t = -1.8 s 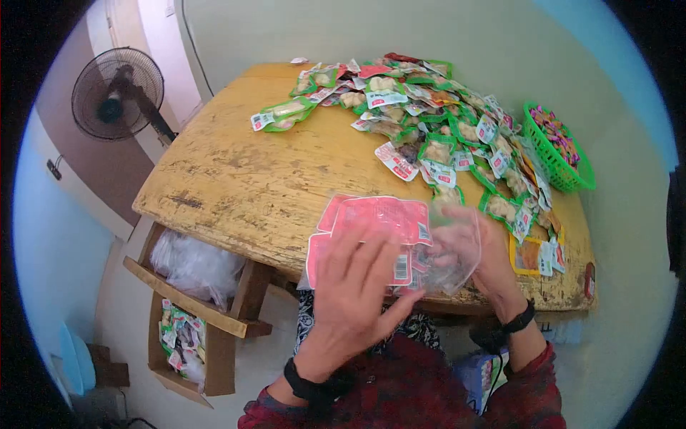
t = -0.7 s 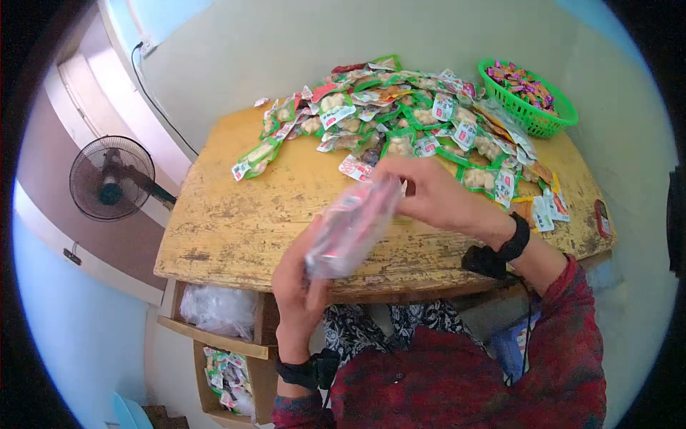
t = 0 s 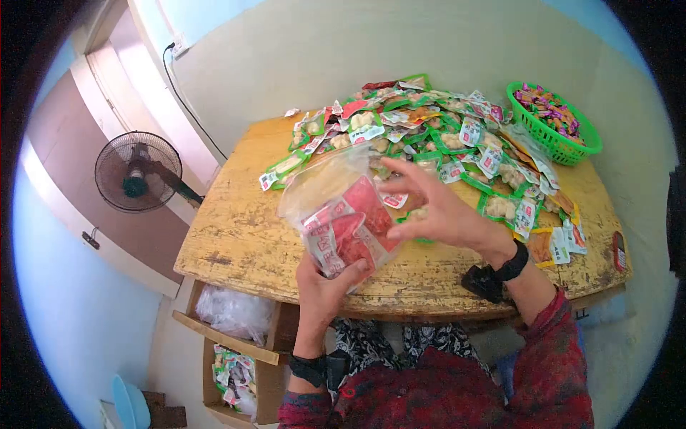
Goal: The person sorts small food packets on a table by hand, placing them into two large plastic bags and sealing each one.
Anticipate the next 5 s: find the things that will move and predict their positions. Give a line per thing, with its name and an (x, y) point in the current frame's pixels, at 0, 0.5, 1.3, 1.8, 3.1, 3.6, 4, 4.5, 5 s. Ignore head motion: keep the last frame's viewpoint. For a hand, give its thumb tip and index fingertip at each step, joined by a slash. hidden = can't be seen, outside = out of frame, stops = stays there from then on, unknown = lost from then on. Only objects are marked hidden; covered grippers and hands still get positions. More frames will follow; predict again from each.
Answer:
clear zip bag of red food packets: (341, 214) (370, 253) (357, 215) (340, 211) (381, 221) (342, 206) (353, 204) (369, 196) (347, 217)
left hand: (366, 263)/(339, 233) (365, 267)/(335, 228) (351, 247)/(346, 215) (360, 259)/(325, 226) (357, 250)/(326, 235) (344, 247)/(321, 204) (338, 245)/(320, 214) (373, 235)/(339, 196) (368, 256)/(323, 217)
right hand: (390, 234)/(384, 168) (385, 257)/(370, 222) (403, 214)/(399, 196) (399, 231)/(392, 182) (407, 212)/(407, 163) (419, 200)/(413, 167) (392, 236)/(383, 191) (396, 228)/(399, 191) (391, 243)/(385, 199)

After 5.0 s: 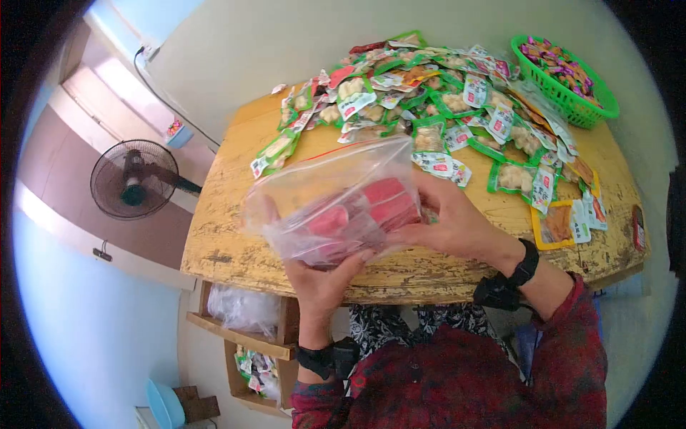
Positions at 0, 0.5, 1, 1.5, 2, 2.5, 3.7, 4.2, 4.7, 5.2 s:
clear zip bag of red food packets: (338, 209) (367, 222) (357, 220) (348, 209) (338, 197) (333, 191) (325, 213) (326, 213) (347, 212) (343, 205)
left hand: (366, 250)/(312, 210) (362, 252)/(342, 222) (367, 248)/(345, 218) (370, 240)/(346, 206) (365, 233)/(339, 197) (290, 203)/(283, 184) (214, 202)/(229, 195) (233, 190)/(223, 173) (329, 134)/(315, 126) (233, 194)/(222, 195)
right hand: (390, 236)/(380, 183) (394, 241)/(384, 194) (398, 233)/(384, 194) (363, 199)/(350, 159) (341, 138)/(341, 138) (342, 102)/(340, 102) (353, 111)/(352, 114) (349, 115)/(351, 118) (354, 116)/(355, 117) (366, 103)/(367, 105)

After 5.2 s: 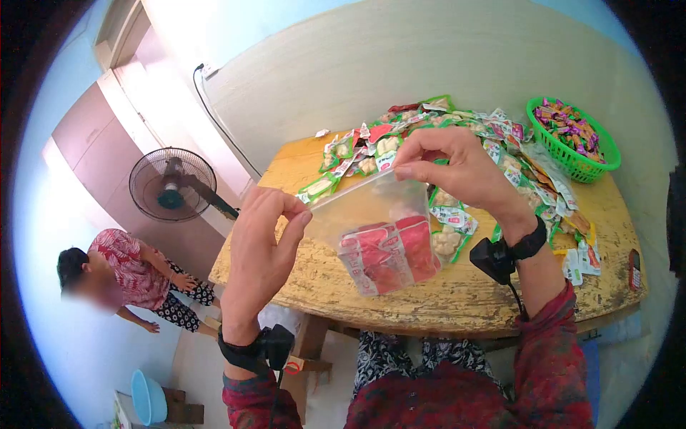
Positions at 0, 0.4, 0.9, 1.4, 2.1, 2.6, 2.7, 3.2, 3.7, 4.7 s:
clear zip bag of red food packets: (379, 236) (387, 236) (404, 233) (394, 239) (378, 245) (372, 245) (374, 245) (372, 244) (381, 264) (386, 265)
left hand: (302, 217)/(294, 216) (317, 213)/(308, 199) (366, 198)/(357, 195) (356, 206)/(348, 203) (338, 212)/(331, 212) (376, 287)/(322, 210) (380, 280)/(332, 214) (378, 284)/(318, 223) (378, 297)/(327, 229) (377, 290)/(357, 258)
right hand: (402, 170)/(402, 171) (409, 168)/(409, 169) (405, 178)/(402, 164) (433, 174)/(432, 166) (404, 203)/(398, 200) (399, 203)/(396, 205) (398, 201)/(393, 204) (392, 197)/(403, 210) (399, 235)/(413, 236) (399, 237)/(399, 229)

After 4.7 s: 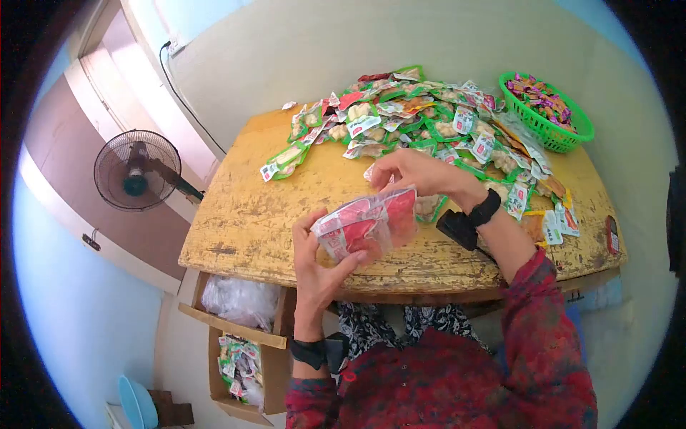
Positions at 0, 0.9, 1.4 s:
clear zip bag of red food packets: (367, 225) (372, 240) (620, 280)
left hand: (359, 251)/(336, 218) (374, 282)/(363, 249) (381, 279)/(377, 238)
right hand: (379, 195)/(377, 188) (403, 254)/(391, 223) (629, 294)/(637, 262)

